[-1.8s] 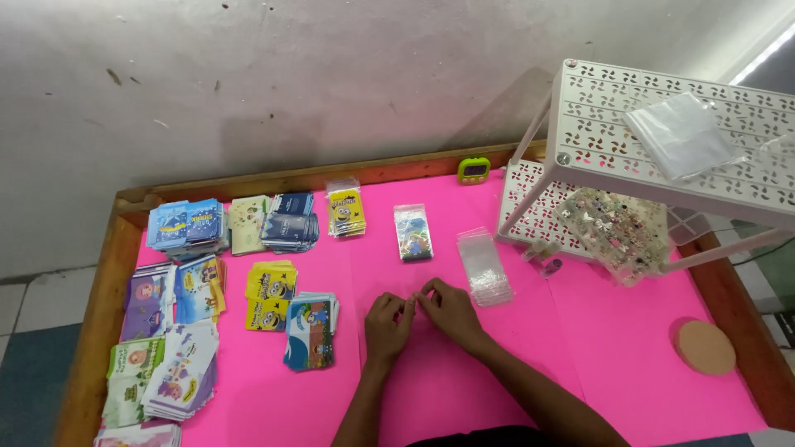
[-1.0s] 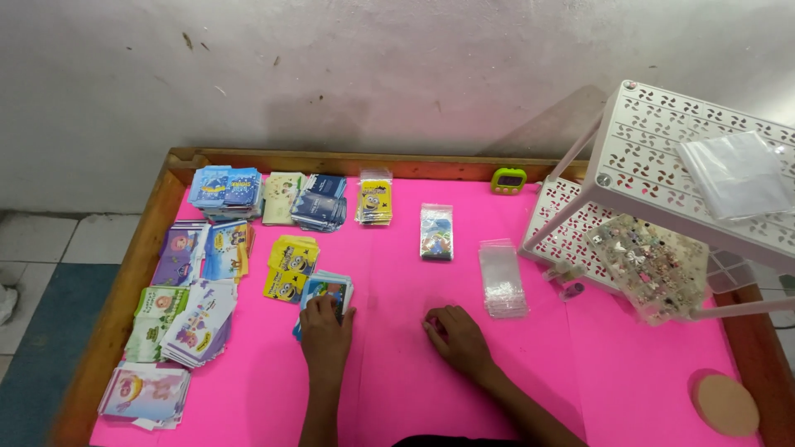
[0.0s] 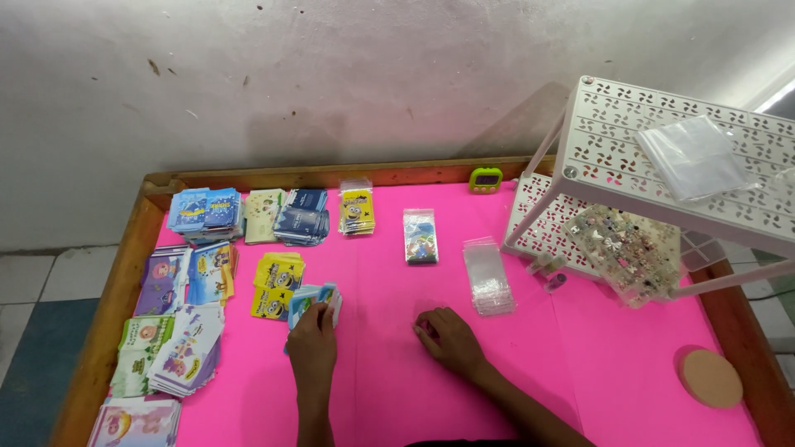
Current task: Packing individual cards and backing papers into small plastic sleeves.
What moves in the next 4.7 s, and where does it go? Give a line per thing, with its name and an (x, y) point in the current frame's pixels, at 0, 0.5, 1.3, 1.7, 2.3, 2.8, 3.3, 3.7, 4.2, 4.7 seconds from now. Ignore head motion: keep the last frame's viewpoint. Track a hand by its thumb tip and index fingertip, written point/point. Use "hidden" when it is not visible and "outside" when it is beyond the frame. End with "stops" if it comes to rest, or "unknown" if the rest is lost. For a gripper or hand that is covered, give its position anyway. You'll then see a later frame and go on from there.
blue cartoon card with white back: (314, 308) (418, 336) (426, 311) (426, 305) stops
small purple tool: (555, 281) (555, 281) (560, 287) (465, 334) (449, 348) (446, 310) (444, 306) (455, 327) (457, 334) (456, 324)
left hand: (327, 312)/(329, 313) (416, 311)/(412, 309) (430, 331)/(428, 310) (419, 322)/(423, 307) (420, 322)/(421, 307) (420, 323)/(420, 307) (416, 320)/(419, 308) (416, 318)/(419, 308) (422, 320)/(420, 312) (423, 321)/(420, 312)
right hand: (416, 329)/(420, 326) (451, 316)/(452, 306) (551, 286)/(566, 287) (457, 339)/(461, 322) (438, 348)/(444, 344) (437, 312)/(443, 306) (435, 309)/(443, 306) (447, 327)/(455, 327) (449, 337)/(455, 333) (448, 325)/(454, 320)

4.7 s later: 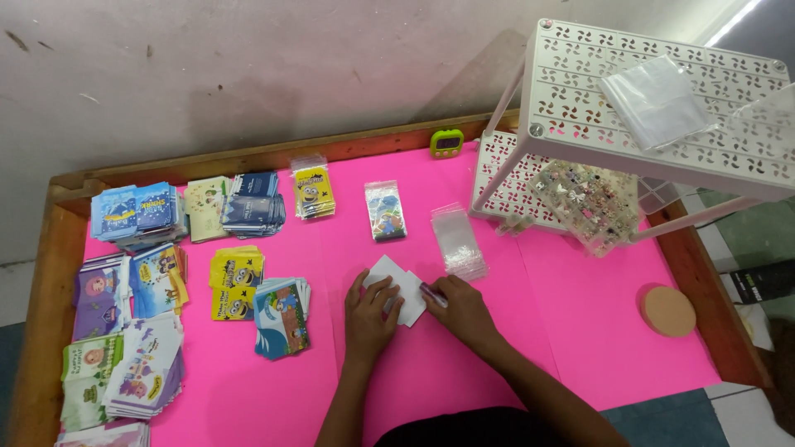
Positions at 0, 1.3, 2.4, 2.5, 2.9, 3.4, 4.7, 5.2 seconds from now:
small purple tool: (434, 296) (422, 328) (433, 298) (427, 290) (424, 287) (430, 293) (428, 324) (420, 283)
right hand: (426, 299)/(431, 292) (413, 334)/(422, 331) (426, 301)/(435, 296) (420, 292)/(428, 287) (417, 289)/(425, 284) (424, 296)/(432, 291) (423, 329)/(428, 321) (414, 287)/(421, 282)

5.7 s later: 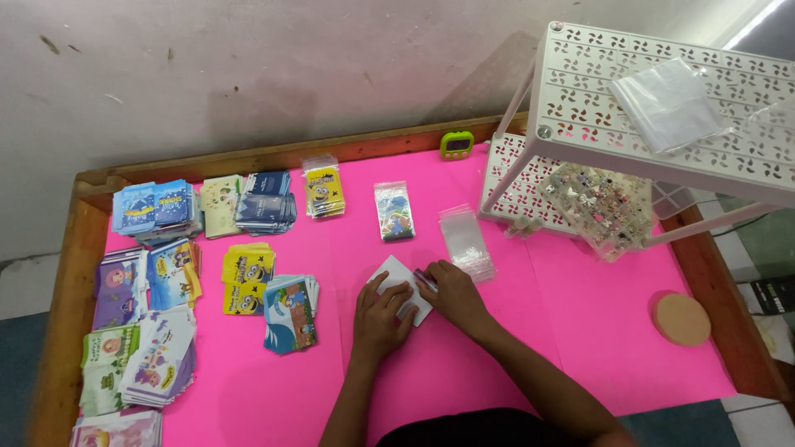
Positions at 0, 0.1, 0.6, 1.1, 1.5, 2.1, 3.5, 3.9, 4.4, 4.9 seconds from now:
small purple tool: (426, 281) (430, 287) (431, 331) (430, 332) (431, 289) (424, 283) (431, 290) (435, 291) (436, 291) (441, 313)
right hand: (419, 283)/(427, 278) (423, 290)/(431, 285) (426, 335)/(434, 332) (424, 335)/(430, 328) (424, 291)/(432, 286) (418, 284)/(426, 280) (425, 294)/(434, 290) (429, 294)/(437, 289) (429, 293)/(437, 288) (432, 315)/(443, 314)

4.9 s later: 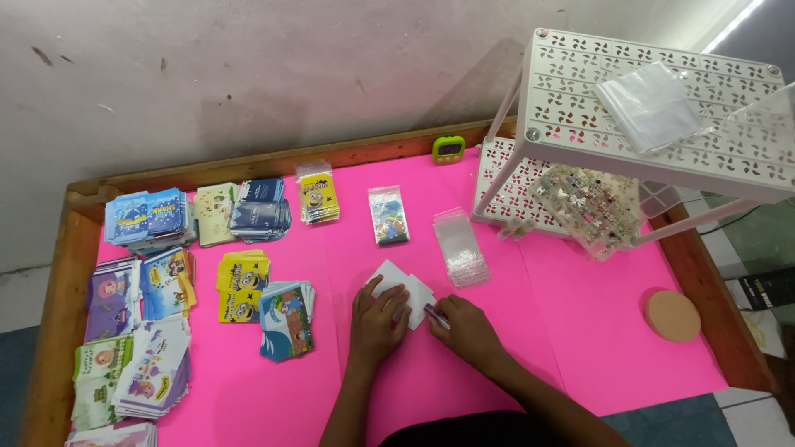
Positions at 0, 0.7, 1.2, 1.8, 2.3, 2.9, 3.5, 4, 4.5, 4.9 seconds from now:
small purple tool: (437, 317) (432, 327) (430, 318) (427, 319) (473, 277) (543, 249) (535, 243) stops
left hand: (407, 308)/(406, 294) (408, 306)/(407, 293) (408, 307)/(407, 294) (407, 307)/(407, 293) (403, 308)/(411, 290) (397, 305)/(407, 288) (401, 311)/(405, 296) (412, 332)/(405, 301) (404, 325)/(403, 302) (400, 324)/(403, 304)
right hand: (429, 319)/(439, 317) (426, 334)/(431, 328) (423, 321)/(430, 314) (421, 322)/(434, 324) (467, 284)/(466, 267) (531, 249)/(541, 236) (519, 260)/(546, 240) (442, 319)/(446, 303) (425, 321)/(428, 309) (408, 317)/(412, 318)

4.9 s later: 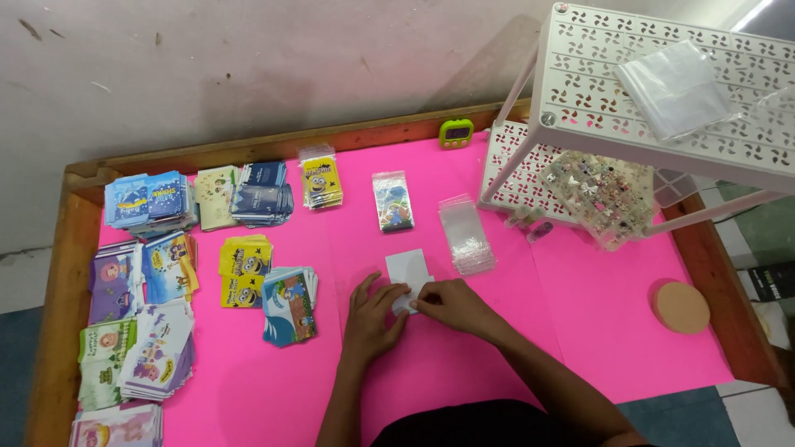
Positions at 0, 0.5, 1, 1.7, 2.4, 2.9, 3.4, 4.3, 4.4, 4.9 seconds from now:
blue cartoon card with white back: (409, 281) (409, 280) (410, 282) (409, 282) (411, 283) (413, 282) (409, 284) (411, 305) stops
right hand: (413, 305)/(417, 306) (403, 318)/(417, 320) (427, 312)/(438, 318) (404, 319)/(414, 324) (424, 314)/(434, 321) (439, 310)/(445, 315) (441, 300)/(447, 300) (427, 291)/(422, 281) (427, 292)/(423, 280) (410, 281)/(417, 292)

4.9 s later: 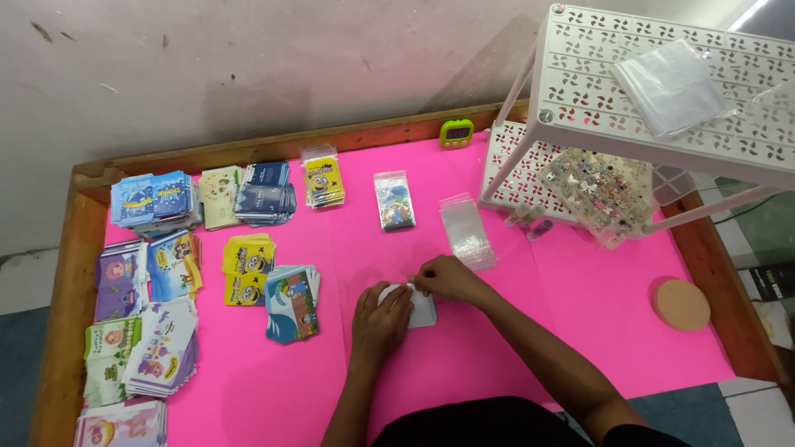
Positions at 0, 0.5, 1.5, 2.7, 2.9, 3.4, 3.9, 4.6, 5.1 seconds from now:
blue cartoon card with white back: (411, 305) (410, 306) (413, 306) (412, 303) (412, 302) (413, 304) (421, 325) (428, 308) (415, 302)
left hand: (409, 302)/(410, 290) (410, 302)/(408, 291) (407, 302)/(410, 286) (405, 299)/(410, 282) (406, 299)/(409, 283) (406, 300)/(408, 283) (411, 295)/(408, 293) (410, 299)/(408, 301) (393, 288)/(394, 288)
right hand: (412, 279)/(419, 290) (409, 286)/(417, 291) (421, 285)/(428, 290) (428, 287)/(432, 280) (429, 291)/(432, 280) (419, 288)/(423, 276) (412, 290)/(408, 284) (419, 275)/(416, 272) (429, 280)/(415, 276)

